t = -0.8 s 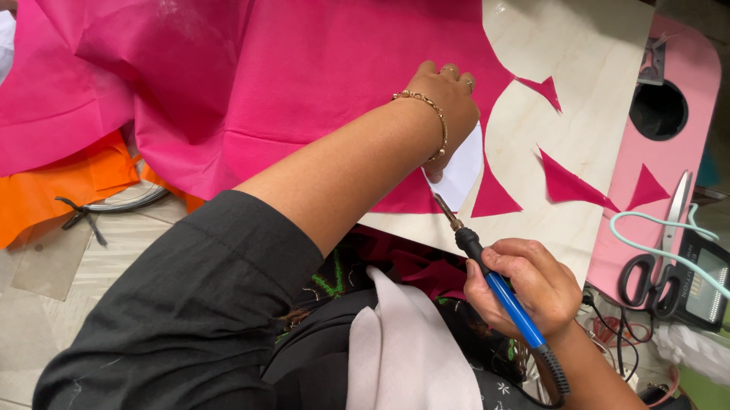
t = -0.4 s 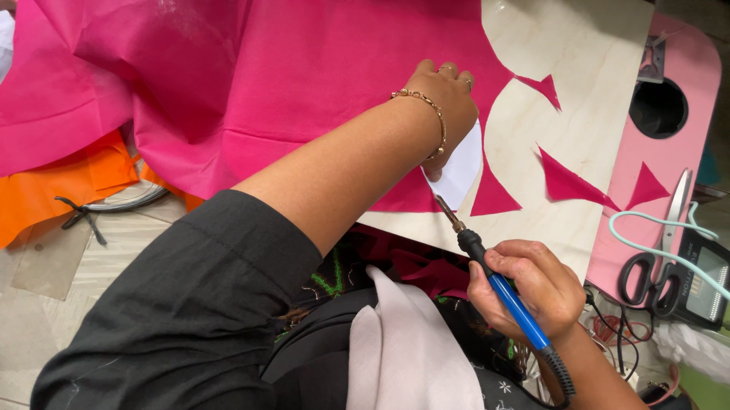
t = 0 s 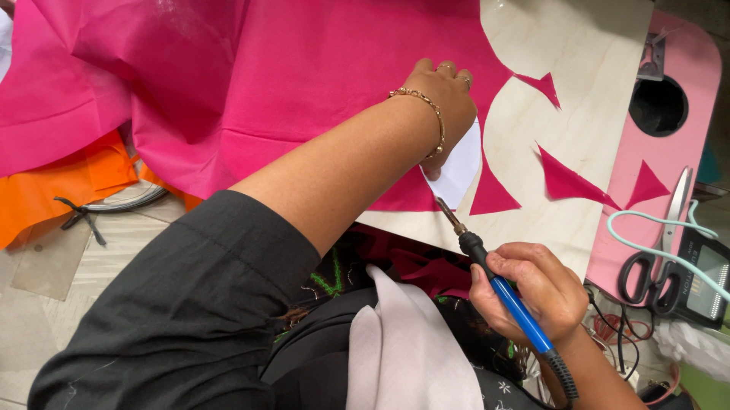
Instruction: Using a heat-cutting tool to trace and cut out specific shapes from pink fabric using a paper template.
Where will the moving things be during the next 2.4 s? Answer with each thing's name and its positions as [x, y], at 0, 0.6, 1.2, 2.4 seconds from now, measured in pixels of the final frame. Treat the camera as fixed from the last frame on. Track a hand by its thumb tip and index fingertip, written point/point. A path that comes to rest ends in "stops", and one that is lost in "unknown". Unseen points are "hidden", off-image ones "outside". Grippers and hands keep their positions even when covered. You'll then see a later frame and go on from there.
blue and black soldering iron: [501, 289] [504, 293] [507, 298] [514, 309]
right hand: [475, 263]/[494, 264] [479, 268]/[498, 269] [483, 273]/[502, 276] [491, 287]/[512, 288]

